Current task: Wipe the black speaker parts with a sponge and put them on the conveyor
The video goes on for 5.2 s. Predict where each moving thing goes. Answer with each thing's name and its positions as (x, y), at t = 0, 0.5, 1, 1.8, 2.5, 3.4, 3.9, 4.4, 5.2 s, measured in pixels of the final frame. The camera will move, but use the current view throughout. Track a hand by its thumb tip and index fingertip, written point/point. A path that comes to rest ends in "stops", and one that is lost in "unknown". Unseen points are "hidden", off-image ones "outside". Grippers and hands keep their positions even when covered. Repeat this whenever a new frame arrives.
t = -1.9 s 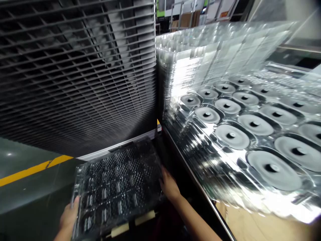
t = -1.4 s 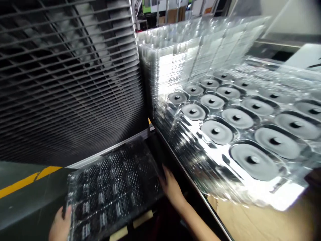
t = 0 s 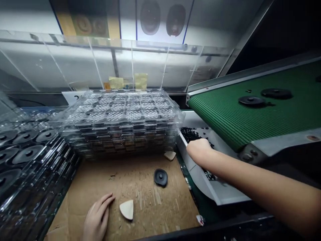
black oval speaker part: (197, 132) (194, 139) (178, 156) (115, 221) (99, 221) (102, 228) (104, 229) (106, 230) (106, 215)
white wedge sponge: (127, 210) (127, 210) (127, 210) (127, 210) (127, 210) outside (111, 218) (110, 210) (136, 199)
left hand: (108, 207)/(113, 198) (108, 204)/(113, 199) (120, 217)/(127, 205) outside/(103, 212) (88, 227)/(98, 208) (95, 236)/(108, 210) unknown
right hand: (183, 141)/(184, 137) (190, 137)/(192, 135) unknown

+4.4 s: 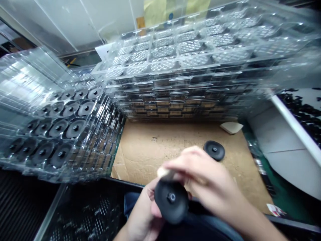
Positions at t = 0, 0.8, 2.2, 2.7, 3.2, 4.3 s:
black oval speaker part: (172, 199) (161, 176) (169, 196) (165, 205) (161, 188) (169, 210)
white wedge sponge: (166, 174) (189, 168) (204, 193) (186, 195) (184, 186) (173, 165)
left hand: (160, 204)/(171, 175) (153, 181)/(158, 163) (168, 201)/(169, 175) (160, 213)/(164, 178) (152, 194)/(157, 170) (170, 210)/(172, 186)
right hand: (180, 177)/(166, 175) (186, 176)/(180, 162) (207, 198)/(191, 184) (193, 205)/(171, 191) (188, 184)/(182, 175) (186, 179)/(170, 174)

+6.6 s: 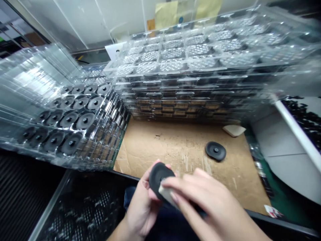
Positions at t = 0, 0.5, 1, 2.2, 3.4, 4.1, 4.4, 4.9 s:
black oval speaker part: (163, 182) (172, 190) (169, 188) hidden (168, 184) (164, 179) (170, 180) (174, 200)
white wedge sponge: (168, 193) (183, 178) (194, 167) (161, 193) (162, 196) (170, 157) stops
left hand: (163, 190)/(161, 167) (167, 200)/(175, 170) (160, 191)/(170, 167) unknown

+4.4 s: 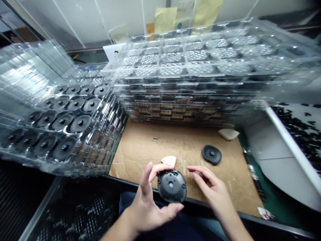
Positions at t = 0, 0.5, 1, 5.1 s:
black oval speaker part: (172, 186) (175, 207) (179, 207) (146, 173)
left hand: (175, 203)/(150, 161) (181, 229)/(171, 173) (192, 237)/(167, 160) (135, 178)/(141, 161)
right hand: (192, 173)/(187, 172) (182, 215)/(182, 211) (190, 221)/(193, 220) (176, 166)/(175, 155)

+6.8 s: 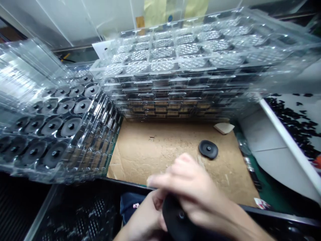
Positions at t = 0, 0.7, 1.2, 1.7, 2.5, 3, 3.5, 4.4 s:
black oval speaker part: (180, 216) hidden hidden (163, 184) (162, 189) (163, 190) (165, 179) (171, 204)
white wedge sponge: (151, 181) (162, 212) (172, 183) (167, 165) (154, 178) (182, 175) (199, 176) (158, 192)
right hand: (170, 187)/(154, 187) (188, 220)/(167, 212) (178, 190)/(160, 193) (177, 167)/(162, 167) (163, 182)/(148, 175) (188, 173)/(178, 167) (199, 175)/(190, 165) (185, 194)/(162, 192)

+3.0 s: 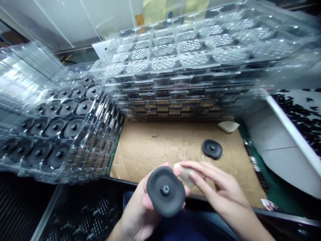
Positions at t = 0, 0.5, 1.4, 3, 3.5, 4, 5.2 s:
black oval speaker part: (166, 191) (168, 179) (174, 204) (178, 201) (176, 199) (173, 198) (168, 190)
white wedge sponge: (185, 175) (203, 176) (161, 193) (211, 194) (167, 190) (167, 168) (200, 190)
left hand: (158, 201)/(170, 168) (157, 183)/(164, 163) (168, 200)/(174, 176) (179, 204)/(179, 177) unknown
right hand: (192, 173)/(181, 166) (203, 175)/(193, 165) (188, 195)/(165, 193) (208, 198)/(194, 186) (182, 228)/(159, 213) (179, 174)/(167, 173) (202, 188)/(190, 181)

